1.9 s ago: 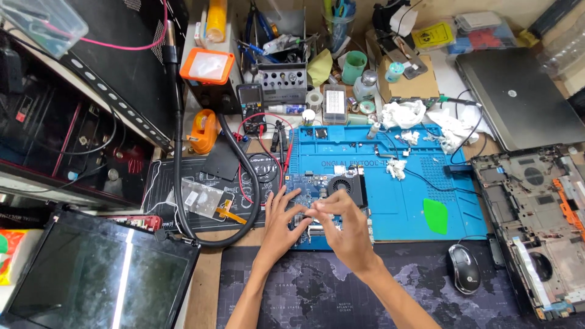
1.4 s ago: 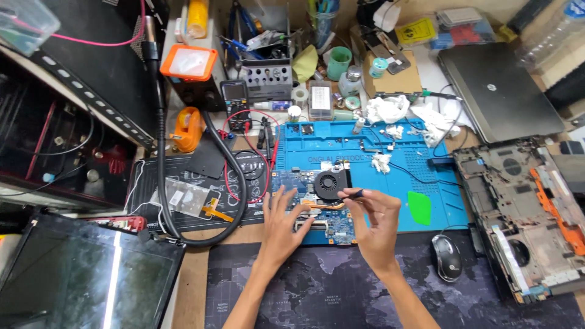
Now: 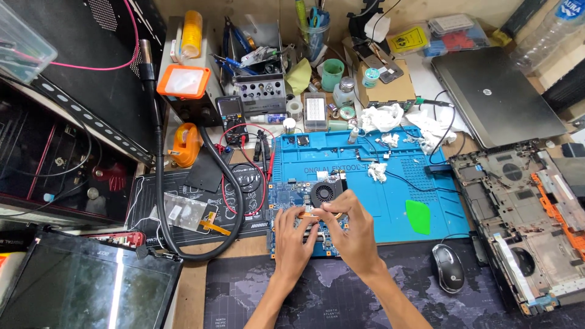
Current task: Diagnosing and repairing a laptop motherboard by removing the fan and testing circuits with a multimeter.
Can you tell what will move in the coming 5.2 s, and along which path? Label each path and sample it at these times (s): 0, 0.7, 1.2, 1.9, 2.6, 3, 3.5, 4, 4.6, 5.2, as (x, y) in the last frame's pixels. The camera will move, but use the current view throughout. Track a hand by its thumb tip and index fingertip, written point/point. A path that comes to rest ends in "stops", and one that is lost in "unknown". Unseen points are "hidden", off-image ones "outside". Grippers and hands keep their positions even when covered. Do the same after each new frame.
small black precision screwdriver: (320, 209) (322, 208) (322, 204) (311, 210) (362, 205) (318, 215) (301, 221) (290, 215) (296, 212) (291, 208)
left hand: (317, 225)/(316, 220) (317, 226)/(316, 221) (317, 225)/(316, 221) (315, 225)/(316, 217) (289, 227)/(290, 220) (288, 228)/(291, 226) stops
right hand: (317, 215)/(326, 208) (317, 216)/(329, 210) (320, 215)/(326, 203) (317, 217)/(312, 210) (356, 212)/(377, 204) (322, 222)/(330, 210) (296, 231)/(307, 220) (290, 221)/(293, 216) (293, 218)/(298, 211) (292, 219)/(288, 210)

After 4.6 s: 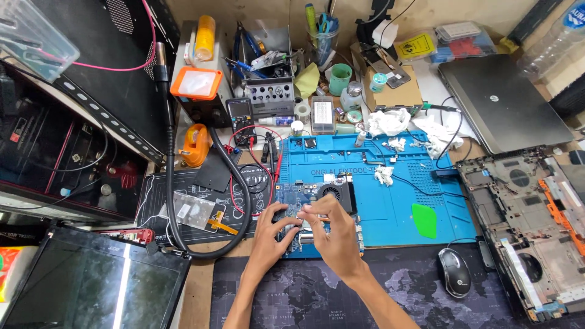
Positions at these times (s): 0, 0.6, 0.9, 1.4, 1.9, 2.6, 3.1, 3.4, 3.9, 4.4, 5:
small black precision screwdriver: (305, 210) (301, 207) (301, 214) (303, 210) (343, 183) (320, 187) (310, 180) (310, 186) (315, 177) (318, 176) (299, 146)
left hand: (297, 228)/(300, 225) (297, 229)/(301, 224) (297, 228)/(300, 220) (297, 228)/(299, 220) (299, 224)/(300, 222) (313, 207)/(314, 206) (313, 208)/(312, 206) (312, 207)/(310, 206) (313, 207)/(312, 205) (314, 205)/(312, 204) (272, 181)/(278, 185)
right hand: (303, 216)/(308, 209) (302, 217)/(298, 208) (300, 220)/(301, 214) (297, 222)/(306, 207) (341, 187)/(351, 175) (328, 194)/(330, 185) (310, 184)/(311, 175) (305, 192)/(311, 188) (314, 183)/(317, 176) (317, 185)/(319, 177) (299, 152)/(304, 147)

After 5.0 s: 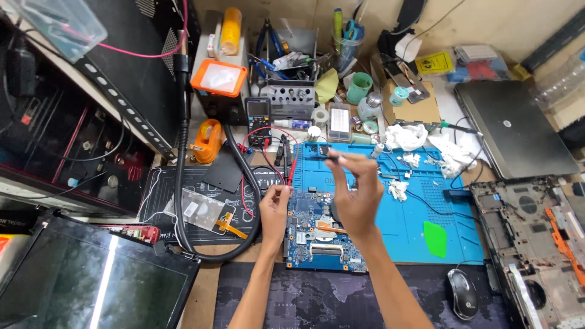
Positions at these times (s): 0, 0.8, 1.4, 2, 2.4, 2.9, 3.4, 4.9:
blue laptop motherboard with fan: (324, 230) (321, 228) (321, 227) (330, 231) (332, 231) (328, 227) (322, 226) (342, 219)
small black precision screwdriver: (331, 157) (281, 93) hidden hidden hidden hidden hidden hidden
left hand: (287, 187)/(293, 192) (285, 184)/(293, 189) (288, 186)/(295, 190) (296, 194)/(301, 195) (291, 196)/(296, 196) (288, 201)/(277, 181) (287, 236)/(287, 229) (359, 211)/(359, 172)
right hand: (330, 163)/(338, 160) (281, 99)/(275, 98) (304, 151)/(303, 137) (370, 197)/(368, 191) (363, 198)/(366, 192) (363, 202)/(367, 183) (367, 198)/(367, 175) (360, 189)/(361, 164)

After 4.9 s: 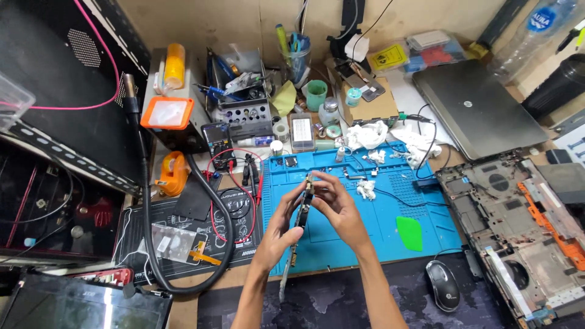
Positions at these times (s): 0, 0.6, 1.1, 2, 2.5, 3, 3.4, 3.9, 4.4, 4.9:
left hand: (301, 226)/(305, 184) (288, 222)/(292, 181) (302, 227)/(301, 181) (305, 227)/(304, 182) (303, 227)/(304, 181) (306, 229)/(306, 183) (307, 230)/(307, 183) (306, 229)/(308, 183) (308, 229)/(309, 184) (302, 224)/(302, 183)
right hand: (314, 200)/(312, 174) (310, 202)/(302, 198) (308, 205)/(305, 203) (308, 206)/(306, 205) (305, 209)/(304, 206) (311, 207)/(311, 206) (311, 208)/(309, 206) (310, 210)/(308, 207) (308, 209)/(307, 205) (312, 227)/(305, 207)

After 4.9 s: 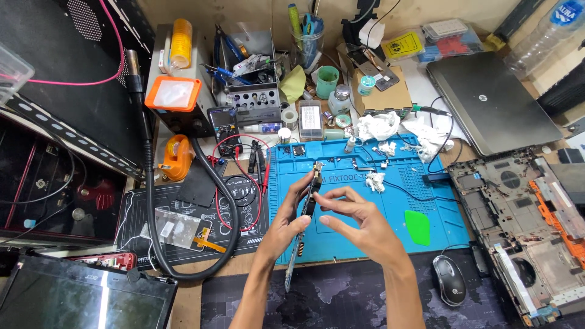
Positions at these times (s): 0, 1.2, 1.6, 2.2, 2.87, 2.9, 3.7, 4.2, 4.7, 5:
blue laptop motherboard with fan: (303, 227) (293, 227) (299, 231) (321, 227) (331, 229) (331, 229) (317, 238) (308, 237) stops
left hand: (313, 217)/(313, 174) (300, 216)/(302, 169) (305, 216)/(308, 170) (315, 214)/(329, 183) (298, 221)/(287, 194) (297, 222)/(287, 194) (278, 246)/(270, 263) (263, 234)/(262, 237) (272, 211)/(272, 203) (269, 212)/(271, 203)
right hand: (324, 220)/(316, 199) (308, 242)/(303, 193) (294, 260)/(319, 196) (304, 270)/(338, 215) (360, 266)/(364, 215) (362, 264)/(365, 214) (360, 208)/(356, 193) (337, 222)/(342, 197) (329, 226)/(327, 204) (327, 225)/(326, 205)

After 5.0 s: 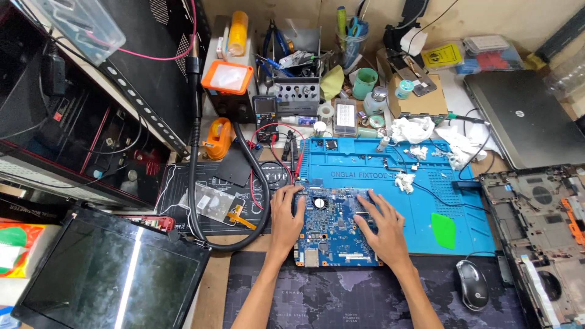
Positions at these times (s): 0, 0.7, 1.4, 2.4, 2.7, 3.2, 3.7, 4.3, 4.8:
red multimeter probe: (299, 164) (299, 164) (305, 148) (315, 241) (371, 224) (364, 200) stops
black multimeter probe: (293, 157) (293, 157) (299, 145) (298, 240) (258, 236) (304, 202) (306, 207) stops
left hand: (302, 198)/(304, 189) (297, 196)/(301, 187) (295, 195)/(299, 186) (309, 243)/(320, 240) (267, 237)/(272, 231) (321, 206)/(322, 202) (324, 210)/(326, 208) stops
right hand: (356, 217)/(356, 198) (328, 181)/(331, 178) (300, 149)/(301, 156) (316, 251)/(315, 250) (368, 221)/(356, 219) (361, 203)/(361, 197) (356, 206)/(356, 202) stops

